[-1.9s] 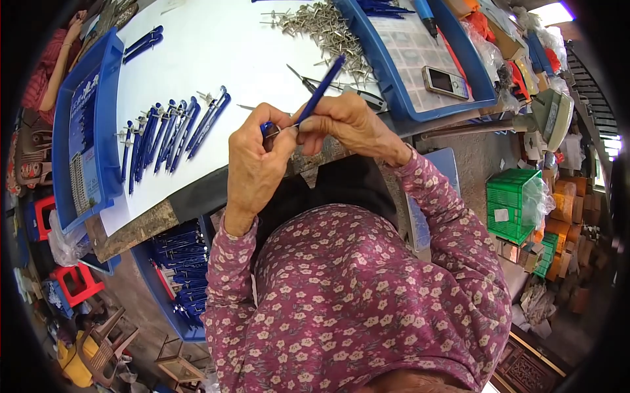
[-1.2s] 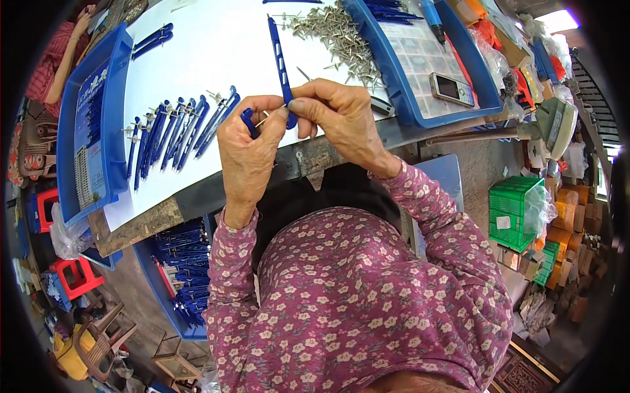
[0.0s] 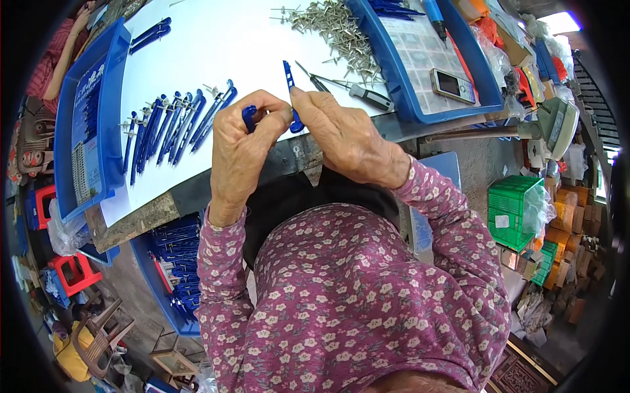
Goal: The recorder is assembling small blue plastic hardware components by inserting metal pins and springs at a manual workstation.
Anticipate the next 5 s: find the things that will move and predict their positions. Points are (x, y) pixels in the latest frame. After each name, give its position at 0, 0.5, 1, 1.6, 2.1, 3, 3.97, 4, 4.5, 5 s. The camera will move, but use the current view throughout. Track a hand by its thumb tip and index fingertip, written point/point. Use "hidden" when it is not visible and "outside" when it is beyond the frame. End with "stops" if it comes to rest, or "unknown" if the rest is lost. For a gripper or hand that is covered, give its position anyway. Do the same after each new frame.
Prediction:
blue plastic compass leg: (292, 91) (298, 113) (290, 106) (284, 112) (281, 62) (271, 101) (277, 92) (276, 69) (262, 86) (268, 88)
blue plastic compass leg: (250, 121) (243, 115) (233, 107) (222, 110) (258, 105) (215, 99) (227, 100) (228, 98) (234, 112) (246, 113)
threaded metal pin with thumbwheel: hidden (261, 107) (247, 99) hidden hidden (231, 84) (243, 88) (245, 88) (250, 90) (255, 92)
left hand: (284, 112)/(288, 121) (279, 100)/(277, 107) (263, 92)/(263, 98) (255, 93)/(259, 99) (282, 101)/(278, 108) (245, 80)/(244, 78) (256, 86)/(255, 77) (260, 87)/(259, 79) (244, 91)/(248, 82) (244, 91)/(244, 84)
right hand: (319, 126)/(294, 92) (289, 92)/(300, 96) (271, 83)/(267, 77) (293, 112)/(258, 75) (282, 80)/(291, 107) (285, 86)/(279, 131) (291, 103)/(264, 128) (292, 86)/(260, 110) (272, 95)/(259, 75) (264, 108)/(274, 108)

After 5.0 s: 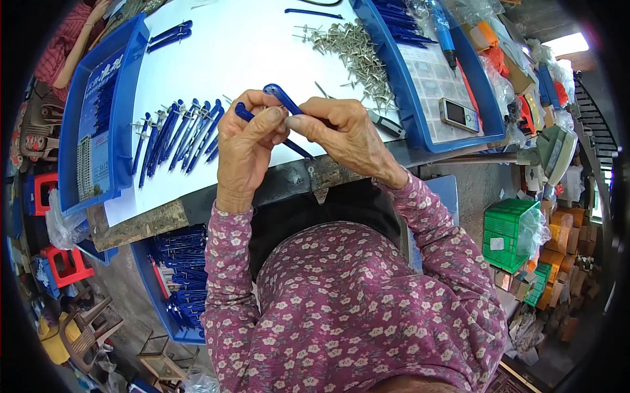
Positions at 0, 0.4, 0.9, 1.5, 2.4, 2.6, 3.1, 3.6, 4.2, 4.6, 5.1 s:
blue plastic compass leg: (294, 109) (306, 117) (309, 119) (324, 112) (328, 131) (321, 132) (335, 103) (314, 122) (300, 148) (301, 146) (315, 96)
blue plastic compass leg: (272, 132) (287, 132) (289, 135) (291, 138) (289, 141) (281, 147) (280, 132) (268, 128) (254, 127) (255, 126) (287, 147)
threaded metal pin with thumbwheel: (282, 112) (280, 109) (289, 109) (298, 106) (301, 111) (298, 118) (310, 129) (283, 112) (271, 129) (271, 128) (300, 134)
left hand: (272, 109)/(272, 103) (275, 108)/(282, 97) (283, 112)/(291, 98) (287, 114)/(298, 100) (293, 124)/(300, 102) (290, 117)/(298, 108) (306, 124)/(304, 115) (279, 113)/(289, 103) (255, 127)/(263, 115) (256, 127)/(264, 112) (291, 133)/(298, 122)
right hand: (290, 129)/(298, 129) (297, 127)/(299, 122) (304, 128)/(308, 121) (316, 118)/(317, 123) (321, 121)/(315, 134) (317, 129)/(309, 139) (371, 70)/(321, 97) (334, 118)/(304, 122) (289, 162)/(302, 166) (291, 159)/(302, 163) (340, 127)/(300, 128)

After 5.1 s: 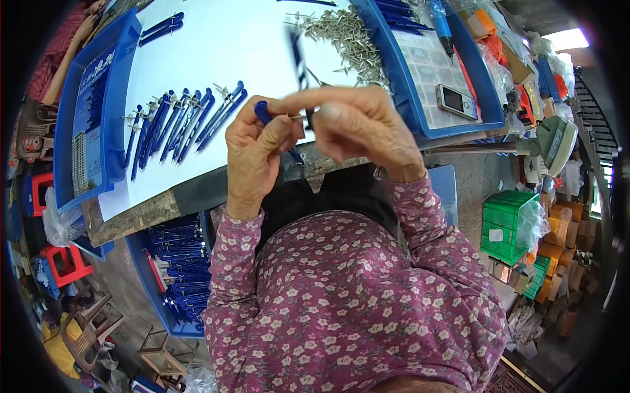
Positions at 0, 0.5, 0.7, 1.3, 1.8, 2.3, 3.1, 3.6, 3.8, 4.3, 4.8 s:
blue plastic compass leg: (302, 77) (297, 127) (294, 135) (297, 132) (292, 123) (310, 124) (317, 143) (318, 141) (313, 133) (321, 155) (307, 136)
blue plastic compass leg: (277, 132) (269, 135) (248, 119) (274, 142) (272, 142) (281, 136) (259, 128) (264, 150) (262, 143) (283, 144) (274, 137)
threaded metal pin with thumbwheel: (289, 118) (262, 115) (265, 118) (267, 115) (270, 114) (286, 105) (278, 117) (285, 146) (286, 138) (301, 134) (292, 125)
left hand: (280, 116)/(287, 106) (251, 119)/(262, 108) (250, 117)/(261, 105) (254, 112)/(269, 104) (258, 111)/(270, 104) (288, 120)/(289, 100) (279, 118)/(282, 112) (282, 144)/(298, 132) (283, 139)/(294, 126) (301, 138)/(294, 111) (301, 161)/(280, 138)
right hand: (328, 106)/(287, 110) (299, 145)/(312, 144) (291, 151)/(309, 154) (291, 138)/(308, 149) (293, 131)/(307, 140) (306, 121)/(314, 140) (325, 126)/(306, 157) (327, 137)/(305, 125) (312, 149)/(306, 138) (310, 131)/(321, 149) (302, 128)/(307, 142)

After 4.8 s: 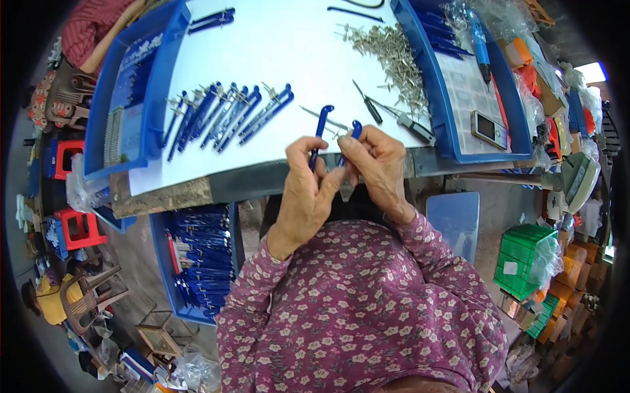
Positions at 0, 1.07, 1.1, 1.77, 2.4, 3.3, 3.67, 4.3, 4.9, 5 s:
blue plastic compass leg: (348, 147) (308, 160) (309, 161) (299, 168) (297, 165) (294, 166) (295, 162) (280, 166) (293, 168) (292, 169)
blue plastic compass leg: (317, 143) (310, 182) (310, 183) (302, 185) (300, 187) (297, 187) (299, 183) (284, 185) (298, 186) (297, 187)
threaded metal pin with thumbwheel: (336, 135) (320, 171) (321, 172) (318, 173) (318, 174) (318, 172) (317, 169) (301, 173) (316, 175) (315, 176)
left hand: (339, 170)/(322, 146) (297, 190)/(294, 181) (296, 189)/(293, 181) (288, 191)/(284, 181) (275, 195)/(285, 180) (266, 196)/(274, 181) (268, 189)/(271, 175) (259, 188)/(256, 179) (272, 189)/(269, 181) (273, 188)/(271, 180)
right hand: (344, 139)/(347, 153) (327, 187)/(317, 146) (327, 187)/(317, 147) (328, 191)/(316, 155) (331, 192)/(323, 153) (330, 191)/(322, 152) (328, 189)/(323, 151) (314, 193)/(301, 153) (325, 192)/(318, 157) (324, 193)/(318, 158)

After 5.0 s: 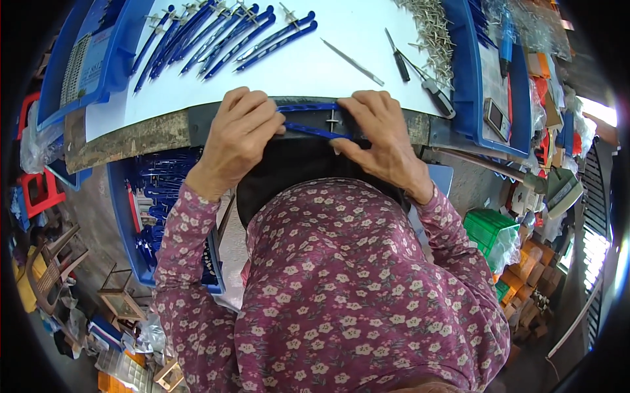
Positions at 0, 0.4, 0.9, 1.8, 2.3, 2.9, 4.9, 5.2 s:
blue plastic compass leg: (305, 107) (201, 123) (246, 105) (187, 127) (282, 110) (298, 109) (270, 110) (267, 116)
blue plastic compass leg: (308, 130) (209, 142) (249, 126) (194, 143) (283, 127) (299, 124) (271, 122) (269, 129)
threaded metal pin with thumbwheel: (333, 121) (229, 125) (274, 115) (212, 128) (308, 120) (324, 119) (294, 119) (289, 121)
left hand: (276, 127)/(276, 117) (181, 150)/(182, 138) (215, 126)/(218, 116) (167, 151)/(169, 141) (243, 129)/(247, 116) (259, 125)/(267, 113) (239, 124)/(248, 108) (231, 139)/(238, 120)
right hand: (337, 143)/(341, 100) (244, 143)/(243, 110) (281, 136)/(285, 101) (233, 140)/(233, 119) (315, 137)/(315, 108) (333, 135)/(336, 106) (308, 131)/(310, 112) (302, 127)/(298, 105)

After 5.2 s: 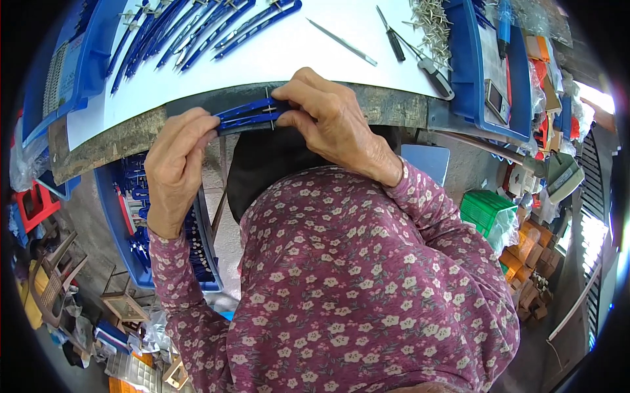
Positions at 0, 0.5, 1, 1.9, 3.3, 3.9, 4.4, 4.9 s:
blue plastic compass leg: (246, 107) (259, 126) (304, 114) (312, 111) (321, 122) (333, 120) (340, 115) (338, 113)
blue plastic compass leg: (249, 121) (271, 128) (316, 117) (325, 115) (334, 126) (345, 125) (353, 120) (351, 118)
threaded metal pin with thumbwheel: (270, 110) (268, 110) (314, 89) (324, 83) (330, 100) (346, 96) (354, 88) (353, 88)
left hand: (209, 135)/(214, 115) (262, 164)/(260, 148) (314, 145)/(308, 135) (320, 141)/(319, 127) (329, 149)/(330, 137) (339, 146)/(341, 135) unknown
right hand: (286, 115)/(279, 92) (296, 105)/(282, 78) (309, 106)/(312, 83) (324, 90)/(318, 93) (334, 95)/(330, 118) (347, 99)/(339, 112) (373, 80)/(351, 115) (360, 82)/(350, 110)

